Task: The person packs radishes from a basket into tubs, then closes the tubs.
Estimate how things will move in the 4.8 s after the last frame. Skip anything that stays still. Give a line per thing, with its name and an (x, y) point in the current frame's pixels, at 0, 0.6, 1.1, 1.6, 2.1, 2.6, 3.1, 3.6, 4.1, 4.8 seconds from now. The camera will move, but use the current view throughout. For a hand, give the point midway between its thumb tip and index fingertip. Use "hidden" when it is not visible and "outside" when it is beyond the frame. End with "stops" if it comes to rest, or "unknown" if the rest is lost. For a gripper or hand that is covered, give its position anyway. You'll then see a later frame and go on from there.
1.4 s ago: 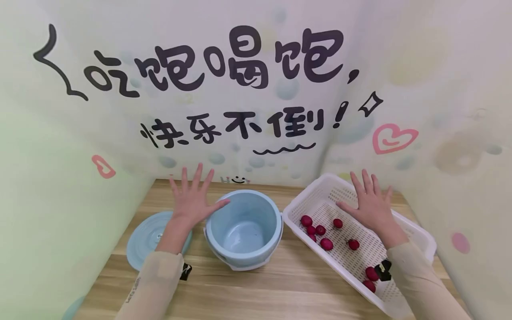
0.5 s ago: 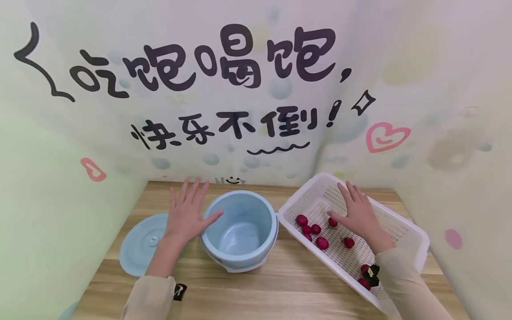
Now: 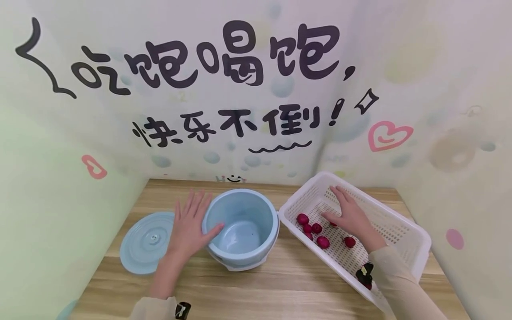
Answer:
light blue plastic tub: (241, 229) (241, 229) (241, 230) (243, 229) (254, 232) stops
red radish: (302, 219) (302, 219) (302, 219) (302, 219) (301, 221) (309, 213) (315, 204) (306, 204) (290, 208) (252, 228)
left hand: (216, 210) (214, 227) (215, 233) (218, 233) (228, 235) stops
right hand: (326, 200) (317, 204) (312, 213) (305, 217) (300, 220) (310, 214) (316, 203) (306, 203) (291, 207) (295, 206)

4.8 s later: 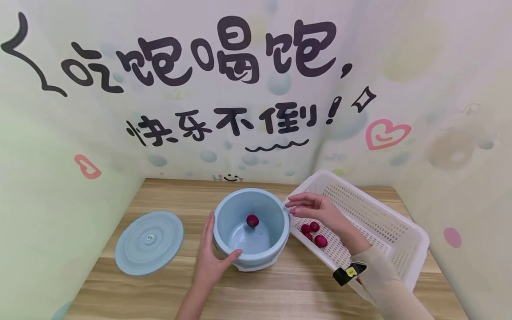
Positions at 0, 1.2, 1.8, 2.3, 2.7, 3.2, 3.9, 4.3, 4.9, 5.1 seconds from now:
right hand: (291, 206) (315, 206) (322, 209) (321, 215) (319, 222) (319, 235) (321, 243) stops

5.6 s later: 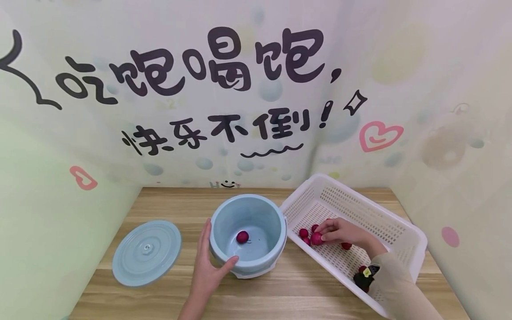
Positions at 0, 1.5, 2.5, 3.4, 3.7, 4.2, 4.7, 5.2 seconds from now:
red radish: (317, 238) (297, 216) (280, 218) (263, 237) stops
right hand: (318, 236) (299, 214) (283, 213) (294, 213) (301, 213) (308, 212) (314, 213) (314, 220)

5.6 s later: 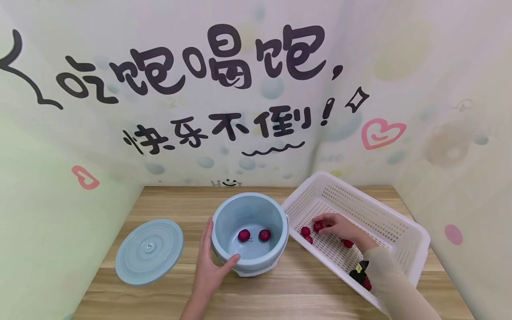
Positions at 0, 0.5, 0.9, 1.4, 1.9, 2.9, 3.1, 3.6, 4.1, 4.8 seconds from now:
red radish: (318, 227) (318, 228) (318, 226) (319, 219) (314, 213) (292, 211) (287, 212) (277, 215) (265, 233) (248, 258)
right hand: (314, 227) (314, 228) (315, 225) (317, 218) (312, 212) (290, 210) (285, 211) (275, 214) (275, 213) (283, 209)

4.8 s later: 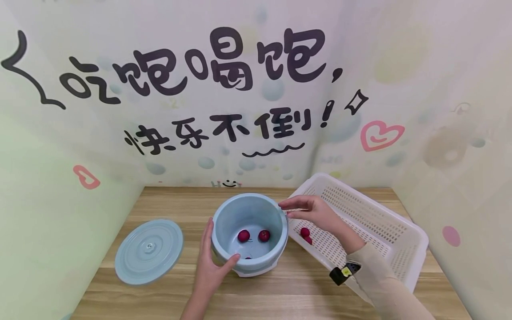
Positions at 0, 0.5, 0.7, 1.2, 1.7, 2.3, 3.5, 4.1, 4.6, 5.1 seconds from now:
right hand: (283, 210) (288, 208) (291, 207) (298, 205) (305, 203) (315, 203) (326, 212) (328, 219) stops

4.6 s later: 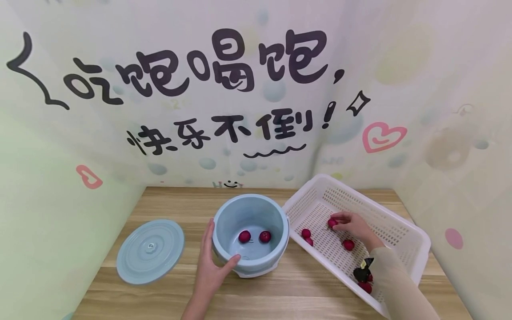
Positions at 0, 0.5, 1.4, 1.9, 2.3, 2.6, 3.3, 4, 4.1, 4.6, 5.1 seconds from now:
red radish: (332, 223) (332, 221) (329, 213) (325, 209) (318, 207) (312, 206) (295, 208) (280, 213) (279, 215) (254, 238) (254, 238)
right hand: (330, 222) (329, 221) (327, 212) (324, 207) (318, 205) (312, 205) (294, 207) (281, 211) (280, 212) (280, 214) (286, 210)

